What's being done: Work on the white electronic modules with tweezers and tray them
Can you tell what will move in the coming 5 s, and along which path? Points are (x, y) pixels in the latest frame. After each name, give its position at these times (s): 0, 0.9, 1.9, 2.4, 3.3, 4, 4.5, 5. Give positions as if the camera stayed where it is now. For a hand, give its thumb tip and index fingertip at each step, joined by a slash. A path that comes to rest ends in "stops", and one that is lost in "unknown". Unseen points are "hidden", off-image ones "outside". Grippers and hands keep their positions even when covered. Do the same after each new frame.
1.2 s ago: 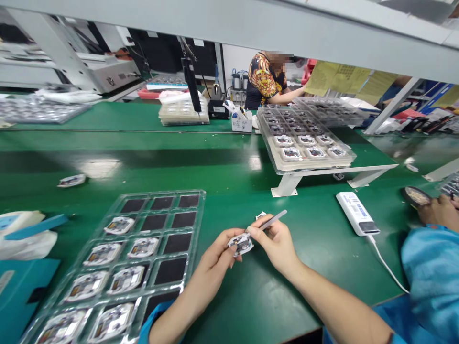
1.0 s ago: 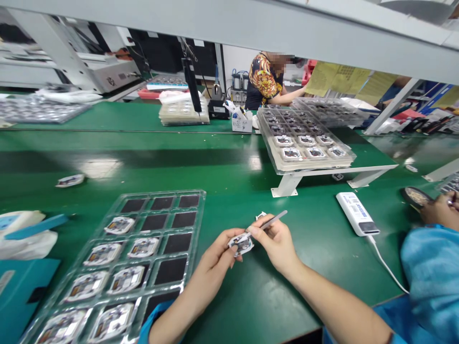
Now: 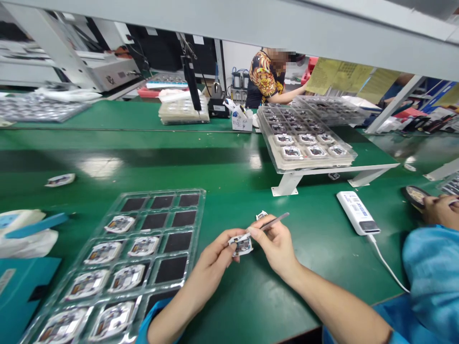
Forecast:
metal tweezers: (270, 225) (271, 224) (288, 218) (298, 210) (271, 231) (273, 227) (263, 249) (270, 226)
white electronic module: (242, 245) (240, 244) (168, 217) (131, 203) stops
white electronic module: (262, 216) (262, 216) (262, 216) (265, 218) (238, 236) (241, 242) stops
left hand: (239, 242)/(246, 236) (240, 241)/(245, 231) (159, 192)/(150, 182) (265, 229)/(269, 213) (239, 238)/(242, 227) (245, 241)/(246, 232) (249, 248)/(250, 235) (240, 235)/(245, 232)
right hand: (250, 228)/(252, 230) (252, 228)/(255, 230) (274, 217)/(273, 218) (281, 207)/(281, 209) (252, 233)/(253, 236) (257, 228)/(259, 229) (240, 251)/(240, 253) (252, 230)/(254, 230)

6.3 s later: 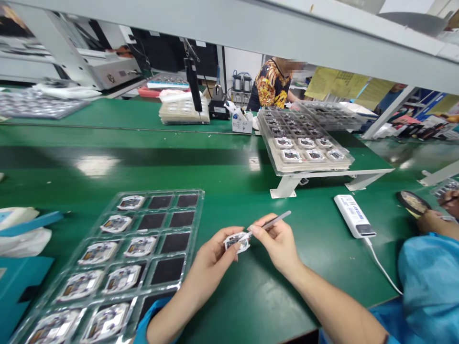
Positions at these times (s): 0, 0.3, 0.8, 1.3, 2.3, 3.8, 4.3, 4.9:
left hand: (245, 244)/(245, 232) (246, 244)/(245, 231) (242, 243)/(246, 233) (242, 238)/(245, 234) (239, 234)/(245, 237) (244, 243)/(247, 233) (236, 234)/(243, 231) (238, 232)/(243, 239)

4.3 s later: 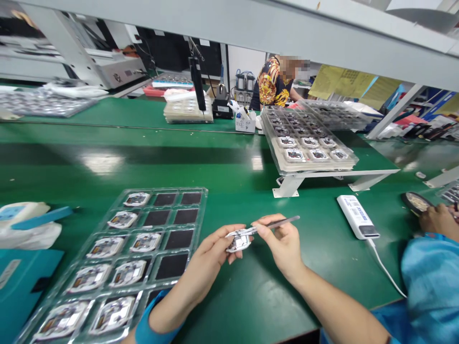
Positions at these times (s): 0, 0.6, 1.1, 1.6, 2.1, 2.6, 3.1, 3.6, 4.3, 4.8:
metal tweezers: (274, 225) (270, 230) (272, 250) (270, 233) (266, 229) (267, 234) (268, 235) (269, 231) (270, 231) (247, 234)
white electronic module: (240, 240) (240, 245) (237, 245) (238, 247) (238, 246) (237, 247) (238, 248) (237, 243) (232, 235) (212, 174)
left hand: (239, 232)/(246, 229) (241, 230)/(246, 237) (240, 233)/(242, 238) (239, 232)/(245, 239) (242, 232)/(243, 241) (242, 233)/(242, 243) (241, 231)/(242, 241) (241, 235)/(243, 238) (248, 247)/(239, 234) (227, 174)/(222, 176)
right hand: (255, 226)/(259, 225) (252, 232)/(255, 232) (252, 249)/(250, 252) (252, 235)/(254, 237) (252, 234)/(255, 232) (249, 237)/(252, 238) (250, 236)/(253, 238) (253, 233)/(254, 233) (256, 230)/(255, 232) (236, 242)/(240, 241)

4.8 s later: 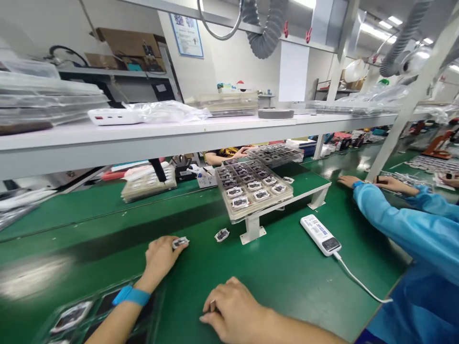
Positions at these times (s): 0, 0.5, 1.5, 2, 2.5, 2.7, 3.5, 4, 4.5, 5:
metal tweezers: (213, 305) (212, 309) (224, 302) (233, 285) (222, 326) (222, 323) (227, 286) (232, 279) stops
white electronic module: (180, 243) (163, 244) stops
white electronic module: (222, 234) (220, 234) (163, 321) (162, 324) (150, 329) (154, 330) (161, 331) (158, 331) (165, 326) (169, 323)
left hand: (189, 240)/(185, 243) (226, 235)/(221, 232) (203, 321)/(202, 292) (202, 311)/(205, 296) (200, 313)/(205, 293) (203, 317)/(208, 293) (196, 310)/(208, 298) (195, 308)/(209, 298) (200, 309)/(210, 297) (202, 315)/(210, 297)
right hand: (201, 322)/(205, 318) (199, 326)/(206, 315) (204, 310)/(201, 314) (213, 294)/(215, 292) (196, 331)/(192, 339) (197, 331)/(189, 342) (211, 296)/(213, 297) (215, 287)/(219, 287) (211, 293)/(215, 293) (210, 290)/(217, 289)

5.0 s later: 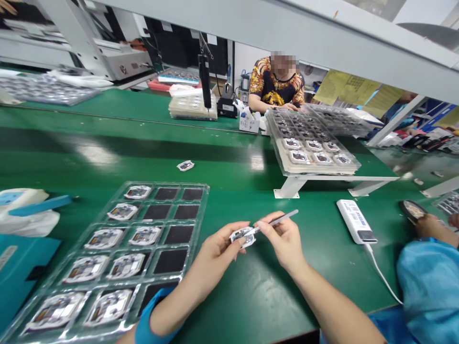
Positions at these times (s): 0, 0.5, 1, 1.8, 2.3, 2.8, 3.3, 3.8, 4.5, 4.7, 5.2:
metal tweezers: (275, 222) (276, 221) (276, 226) (273, 227) (273, 223) (274, 223) (275, 223) (276, 231) (269, 247) (264, 249) (267, 238)
white electronic module: (243, 237) (244, 237) (243, 239) (244, 240) (246, 239) (246, 240) (246, 240) (237, 237) (154, 211) stops
left hand: (247, 238)/(249, 226) (247, 240)/(250, 227) (247, 233)/(248, 227) (242, 230)/(250, 233) (244, 236)/(252, 231) (245, 241)/(252, 232) (246, 240)/(252, 231) (246, 242)/(247, 227) (172, 208)/(170, 196) (219, 197)/(216, 184) (269, 178)/(268, 172)
right hand: (258, 223)/(262, 224) (259, 223)/(263, 223) (257, 226)/(259, 228) (255, 230)/(255, 232) (256, 224)/(258, 227) (257, 224)/(260, 226) (257, 227)/(260, 229) (258, 232)/(260, 233) (252, 245)/(253, 248) (249, 246)/(249, 249) (252, 238)/(253, 237)

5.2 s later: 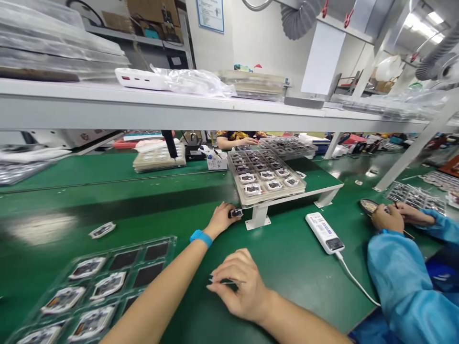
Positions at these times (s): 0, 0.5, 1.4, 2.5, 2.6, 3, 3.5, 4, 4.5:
metal tweezers: (227, 281) (238, 273) (227, 289) (229, 278) (232, 269) (234, 262) (233, 272) (235, 262) (236, 260)
white electronic module: (235, 213) (184, 268) hidden (170, 297) (170, 295) (172, 294) (173, 295) (177, 292) (179, 292)
left hand: (240, 212)/(239, 206) (213, 273)/(210, 249) unknown
right hand: (210, 285)/(212, 285) (220, 275)/(220, 277) (208, 292)/(205, 297) (210, 286)/(211, 287) (214, 279)/(215, 279) (219, 268)/(223, 270) (214, 281)/(217, 279) (217, 269)/(223, 269) (219, 266)/(225, 267)

